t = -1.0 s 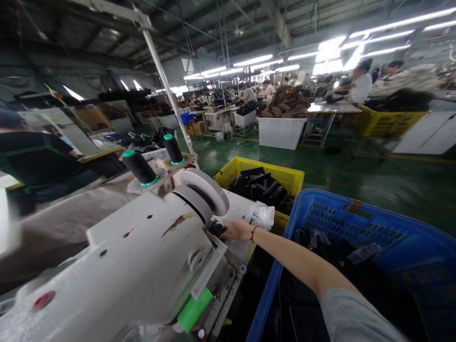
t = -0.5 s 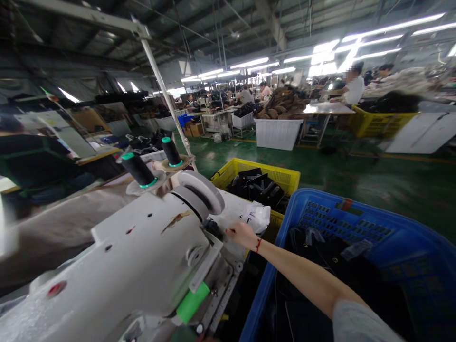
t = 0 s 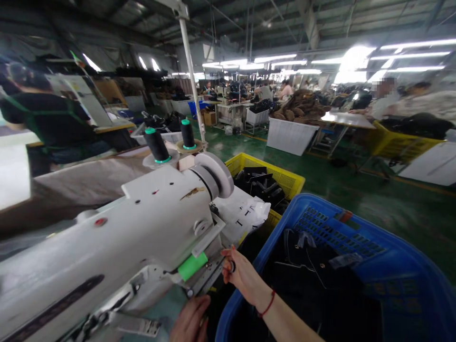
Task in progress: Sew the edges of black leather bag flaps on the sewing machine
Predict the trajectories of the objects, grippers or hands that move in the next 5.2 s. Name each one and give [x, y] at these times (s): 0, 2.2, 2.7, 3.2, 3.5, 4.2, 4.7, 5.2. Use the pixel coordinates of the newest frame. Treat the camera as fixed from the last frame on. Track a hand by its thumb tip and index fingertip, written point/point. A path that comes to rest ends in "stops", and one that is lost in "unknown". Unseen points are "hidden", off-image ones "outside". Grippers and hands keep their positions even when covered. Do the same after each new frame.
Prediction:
pink thread snips: hidden [217, 211] [224, 212] outside outside stops
metal bobbin with black thread: [232, 265] [222, 269] [231, 291] outside outside hidden hidden hidden
left hand: [203, 315]/[213, 301] [222, 272]/[225, 260] [230, 301]/[233, 285] unknown
right hand: [233, 246]/[222, 256] [221, 213]/[223, 210] [227, 216]/[229, 214] outside outside unknown

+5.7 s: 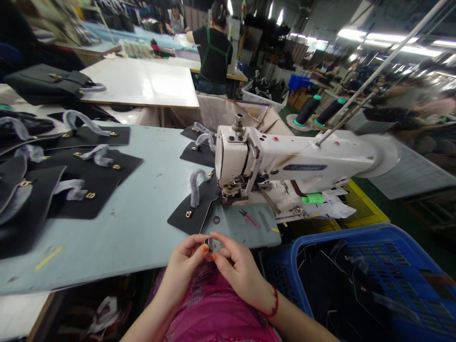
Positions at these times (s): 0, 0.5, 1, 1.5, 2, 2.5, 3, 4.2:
metal bobbin with black thread: [212, 245] [215, 256] [220, 220] [217, 222] [216, 240] [217, 251] [212, 249] [212, 253]
round dark metal bobbin case: [216, 219] [216, 219] [216, 219] [217, 224] [218, 239] [221, 251] [215, 249] [214, 253]
left hand: [208, 245]/[209, 240] [212, 249]/[219, 255] [211, 247]/[217, 248] unknown
right hand: [215, 256]/[208, 237] [214, 264]/[207, 247] [218, 226]/[221, 221] [215, 228]/[218, 223] [220, 248]/[220, 238] [222, 229]/[223, 232] [225, 231]/[228, 237] [219, 234]/[216, 238]

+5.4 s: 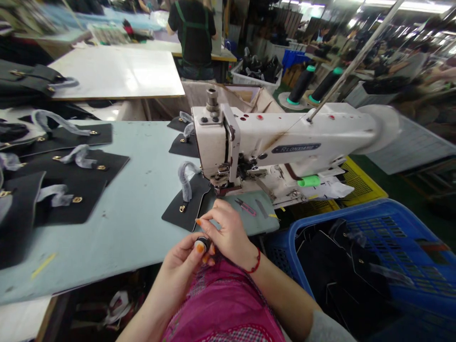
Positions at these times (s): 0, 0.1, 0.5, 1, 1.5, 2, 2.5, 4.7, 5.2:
metal bobbin with black thread: [201, 246] [200, 245] [200, 248] [204, 252] [203, 255] [201, 246] [205, 242] hidden hidden
round dark metal bobbin case: [203, 243] [202, 243] [203, 246] [207, 250] [206, 253] [203, 242] [207, 239] hidden hidden
left hand: [203, 244]/[210, 237] [202, 244]/[209, 238] [201, 245]/[208, 243] [207, 250]/[213, 251] [205, 253]/[213, 256] [204, 246]/[206, 240] [206, 240]/[203, 238] unknown
right hand: [201, 220]/[203, 226] [203, 219]/[206, 226] [215, 212]/[216, 220] [232, 217]/[234, 227] [237, 211]/[238, 219] [215, 243]/[199, 232] [210, 245]/[204, 244] [368, 154]/[356, 148] [363, 107]/[367, 114]

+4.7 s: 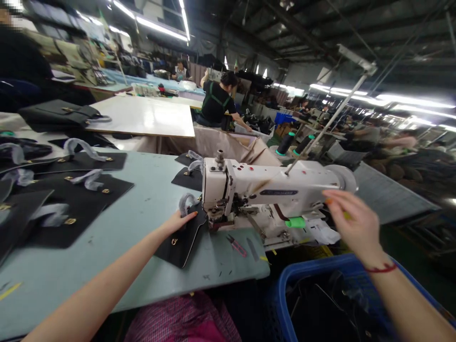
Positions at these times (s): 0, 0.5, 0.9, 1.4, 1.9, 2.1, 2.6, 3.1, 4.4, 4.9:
black leather bag flap with wrapped handle: hidden [178, 235] [173, 246] [172, 256] [174, 265] [169, 271] [157, 285] [158, 281] hidden hidden
pink thread snips: [237, 246] [237, 246] [237, 246] [237, 246] [237, 246] [237, 246] [240, 248] [236, 244] [218, 228] [195, 244]
right hand: [328, 202]/[320, 196] [329, 165]/[334, 170] [339, 203]/[330, 202] [349, 191]/[342, 191] [347, 170]/[346, 175] [349, 176]/[345, 181] [244, 257]/[243, 249] [238, 248]/[238, 240] [216, 231]/[215, 227] [193, 251]/[194, 248]

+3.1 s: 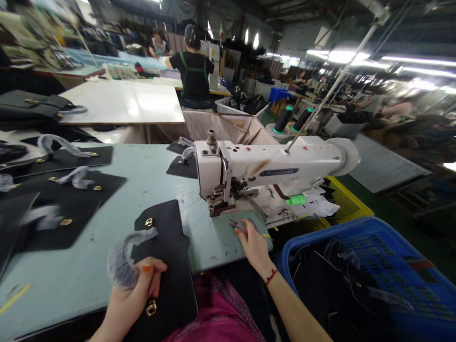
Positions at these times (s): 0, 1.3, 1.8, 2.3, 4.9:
black leather bag flap with wrapped handle: [164, 271] hidden hidden [154, 262] [168, 231]
pink thread snips: [239, 227] [219, 217] [196, 235] [220, 240] hidden
right hand: [241, 230]/[241, 223] [218, 216]/[217, 213] [197, 238]/[198, 235] [221, 244]/[219, 239] unknown

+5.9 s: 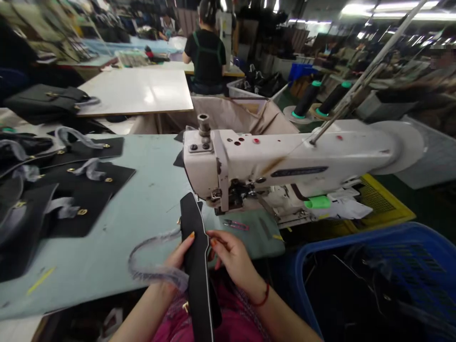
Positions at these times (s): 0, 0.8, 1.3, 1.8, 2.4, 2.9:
black leather bag flap with wrapped handle: [197, 266] [200, 263] [200, 273] [196, 250] stops
pink thread snips: [237, 225] [237, 225] [233, 224] [238, 230] [229, 260] [241, 236]
left hand: [198, 238]/[203, 242] [199, 237]/[202, 234] [198, 237]/[203, 239] [198, 234]/[197, 230] stops
right hand: [212, 241]/[206, 234] [218, 236]/[213, 243] [235, 231]/[233, 225] [241, 232]/[236, 235] [226, 244]/[226, 258] [238, 235]/[237, 239]

